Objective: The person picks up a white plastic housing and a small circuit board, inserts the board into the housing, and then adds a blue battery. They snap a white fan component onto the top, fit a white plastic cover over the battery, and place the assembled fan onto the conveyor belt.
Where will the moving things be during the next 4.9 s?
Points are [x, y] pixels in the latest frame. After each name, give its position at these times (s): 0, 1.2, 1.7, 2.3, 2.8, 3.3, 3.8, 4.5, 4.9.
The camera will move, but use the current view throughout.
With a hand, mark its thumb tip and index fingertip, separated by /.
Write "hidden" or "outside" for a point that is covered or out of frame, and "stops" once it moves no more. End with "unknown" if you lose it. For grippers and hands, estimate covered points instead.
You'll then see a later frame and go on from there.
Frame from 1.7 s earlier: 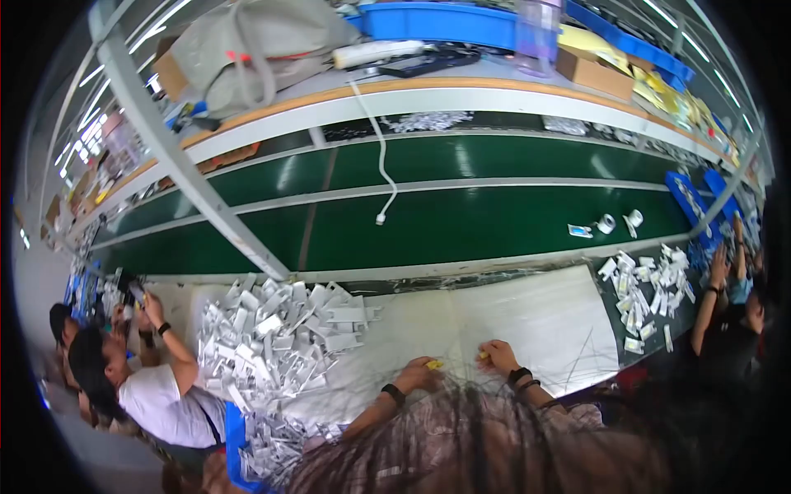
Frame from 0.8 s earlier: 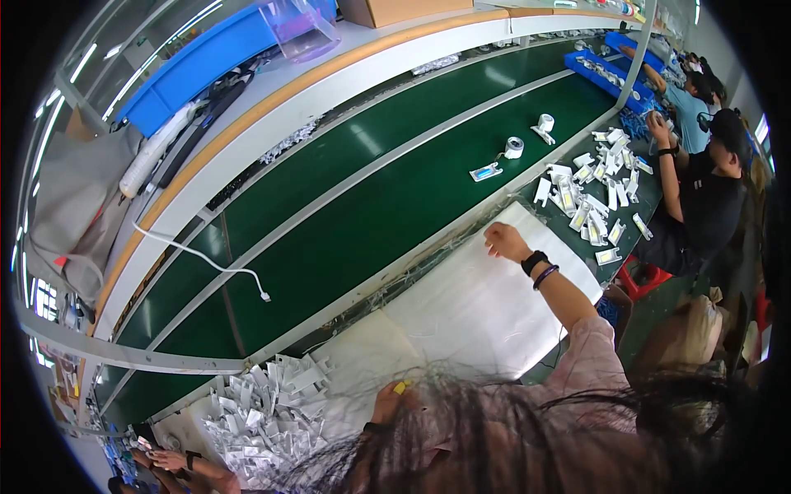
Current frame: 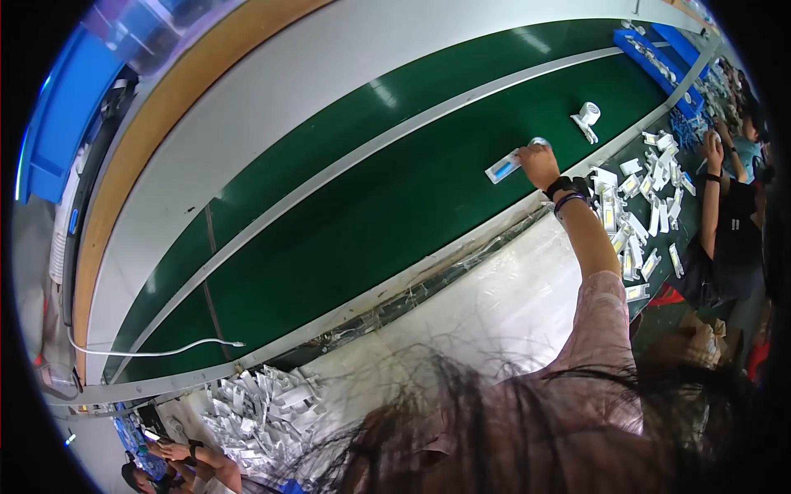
white handheld fan with blue battery: [518, 159] [380, 486] [368, 467] [380, 469] [380, 473] [381, 472] [383, 468] [385, 464] [381, 435]
left hand: [390, 413]/[396, 409] [413, 463]/[403, 447] [394, 441]/[390, 426] [383, 431]/[393, 415] [393, 448]/[395, 431] [397, 452]/[397, 436] [396, 451]/[395, 432] [394, 449]/[396, 432] [377, 411]/[392, 400]
right hand: [519, 158]/[520, 156] [430, 445]/[422, 447] [412, 435]/[413, 432] [413, 436]/[404, 436] [412, 444]/[406, 448] [409, 444]/[404, 448] [409, 442]/[403, 448] [409, 443]/[404, 447] [409, 413]/[402, 414]

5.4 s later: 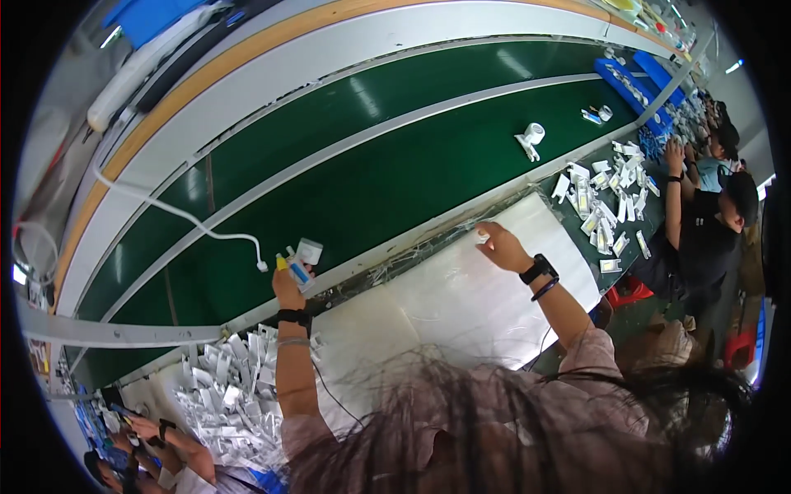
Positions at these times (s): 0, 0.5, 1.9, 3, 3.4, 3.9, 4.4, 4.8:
white handheld fan with blue battery: [303, 262] [241, 276] stops
white handheld fan with blue battery: [530, 141] [521, 140] [430, 414] [401, 476] [402, 445] [408, 447] stops
left hand: [280, 261]/[291, 258] [282, 321]/[272, 313] [421, 377]/[420, 360] [418, 420]/[422, 394] [399, 382]/[411, 366] [409, 382]/[411, 363] [419, 393]/[420, 373] [421, 396]/[423, 374]
right hand: [479, 246]/[477, 226] [515, 167]/[526, 153] [438, 351]/[426, 353] [443, 414]/[440, 413] [433, 389]/[433, 386] [437, 379]/[438, 381] [435, 388]/[432, 390] [439, 385]/[434, 391]

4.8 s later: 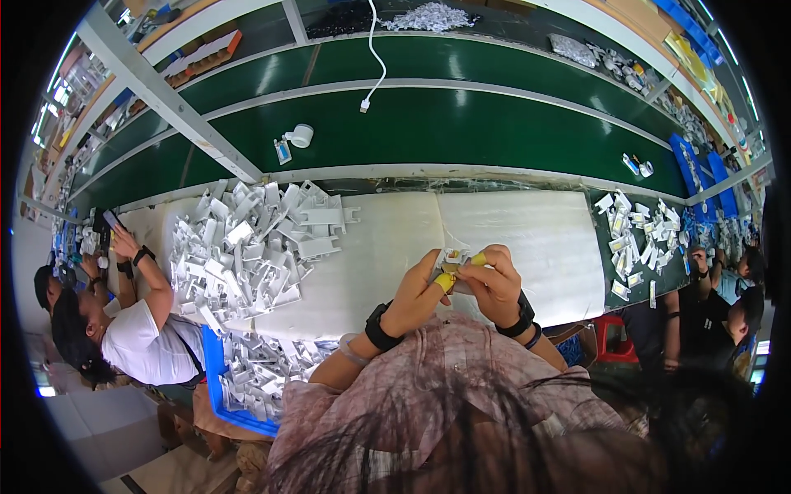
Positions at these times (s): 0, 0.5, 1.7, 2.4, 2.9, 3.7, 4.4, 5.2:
white handheld fan with blue battery: [454, 264] [457, 268] [449, 268] [448, 252] [437, 270] [427, 269] [396, 253] [390, 252]
left hand: [446, 276]/[456, 257] [447, 277]/[456, 260] [434, 255]/[453, 248] [419, 252]/[444, 247] [410, 243]/[451, 259] [407, 235]/[441, 243] [377, 222]/[389, 211] [375, 229]/[375, 220]
right hand: [464, 275]/[463, 269] [464, 275]/[464, 268] [462, 294]/[451, 250] [475, 263]/[461, 211] [448, 259]/[426, 225] [429, 258]/[420, 224] [435, 242]/[427, 236] [407, 284]/[405, 248]

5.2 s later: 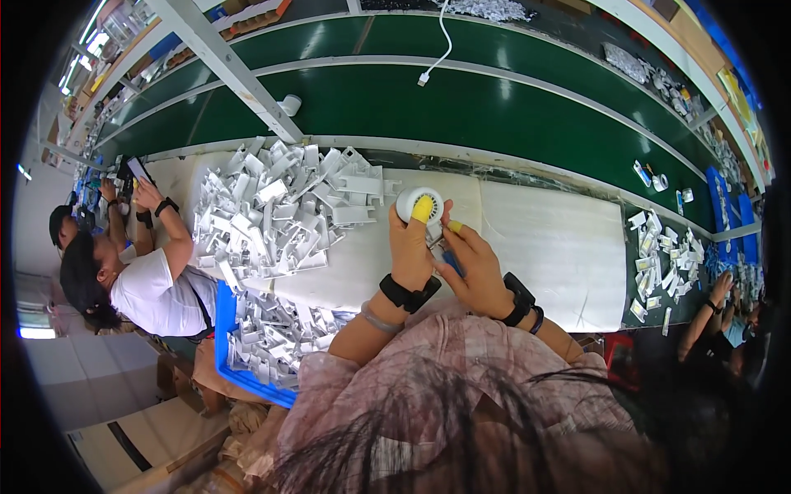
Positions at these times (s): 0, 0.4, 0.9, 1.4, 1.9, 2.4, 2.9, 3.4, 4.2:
white handheld fan with blue battery: [431, 230] [433, 229] [433, 230] [432, 232] [436, 231] [361, 245] [314, 273] [330, 258] [349, 242]
white plastic cover: hidden hidden hidden hidden hidden hidden hidden [411, 231] [388, 248]
white plastic cover: hidden hidden hidden hidden hidden hidden [353, 219] [392, 234] [393, 228]
left hand: [420, 204]/[419, 196] [417, 200]/[415, 193] [417, 203]/[413, 194] [422, 206]/[411, 196] [429, 208]/[417, 199] [335, 226]/[336, 220] [283, 265]/[287, 258] [301, 246]/[303, 243] [326, 228]/[325, 226]
right hand: [443, 265]/[447, 228] [447, 264]/[450, 226] [448, 268]/[456, 251] [455, 262]/[457, 255] [451, 261]/[452, 252] [433, 243]/[427, 226] [368, 227]/[359, 202] [429, 227]/[410, 225] [399, 266]/[393, 235]

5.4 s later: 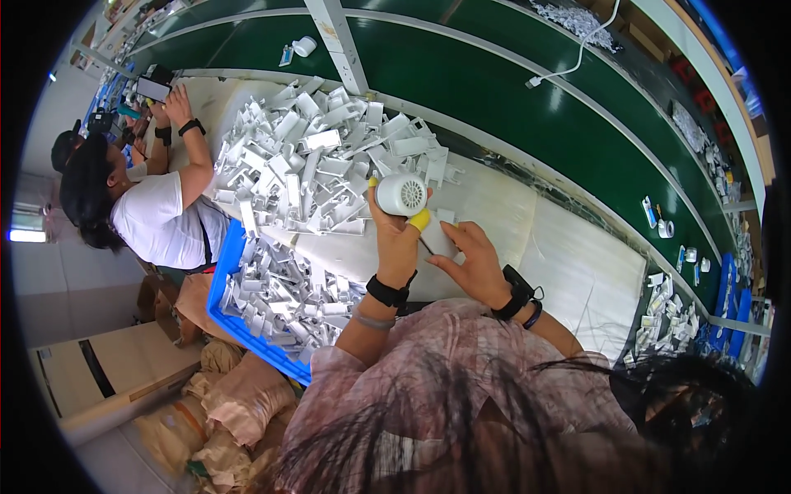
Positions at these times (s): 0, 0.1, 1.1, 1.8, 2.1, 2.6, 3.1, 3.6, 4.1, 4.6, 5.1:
white plastic cover: [438, 238] [437, 235] [435, 231] [443, 234] [443, 233] [441, 230] [450, 236] [452, 236] [454, 239] [459, 242] [457, 248]
left hand: [424, 213]/[377, 180] [420, 211]/[377, 178] [415, 206]/[387, 184] [419, 208]/[395, 181] [420, 206]/[396, 180] [416, 204]/[393, 178] [431, 211]/[401, 172] [433, 210]/[403, 171] [433, 212]/[402, 169] [439, 216]/[414, 167] [439, 219]/[411, 172]
right hand: [435, 261]/[444, 225] [439, 254]/[444, 225] [458, 238]/[440, 242] [444, 266]/[451, 225] [445, 265]/[454, 222] [457, 250]/[447, 229] [471, 240]/[445, 240] [470, 243]/[449, 241] [451, 267]/[452, 242] [462, 262]/[452, 247] [467, 264]/[453, 252]

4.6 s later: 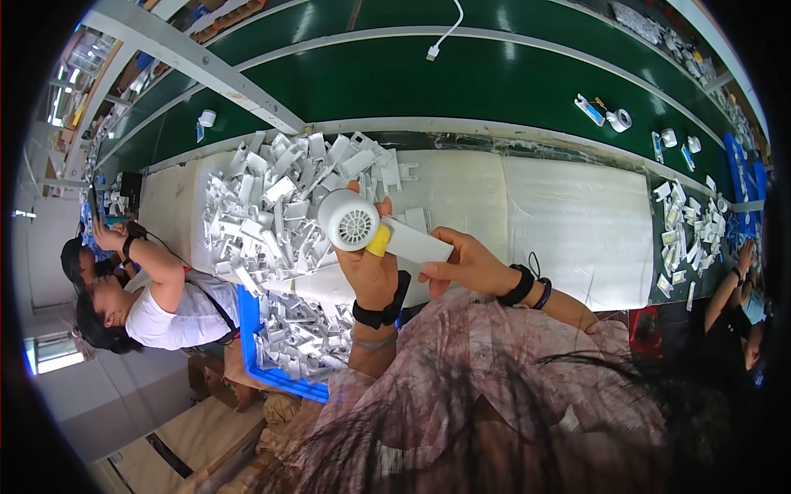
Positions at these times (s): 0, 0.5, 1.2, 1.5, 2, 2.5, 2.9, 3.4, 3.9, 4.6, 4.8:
white handheld fan with blue battery: [381, 233] [379, 240] [381, 244] [386, 245] [387, 251] [388, 256] [371, 259] [371, 256] [390, 251] [397, 258] [403, 263]
white plastic cover: [417, 245] [415, 252] [415, 258] [420, 256] [422, 261] [418, 263] [413, 271] [415, 270] [429, 274] [432, 280] [431, 283]
left hand: [382, 229]/[345, 193] [382, 234]/[343, 199] [382, 242]/[337, 197] [386, 241]/[338, 197] [394, 253]/[336, 205] [388, 259]/[342, 214] [336, 253]/[334, 207] [336, 255]/[336, 209] [365, 241]/[370, 198] [366, 243]/[377, 208] [371, 246]/[382, 213]
right hand: [427, 262]/[419, 249] [431, 263]/[419, 253] [420, 286]/[414, 231] [422, 283]/[417, 230] [427, 278]/[412, 232] [427, 281]/[416, 237] [422, 290]/[415, 247] [426, 283]/[417, 247] [436, 247]/[427, 239] [429, 256]/[431, 248] [429, 259]/[430, 248]

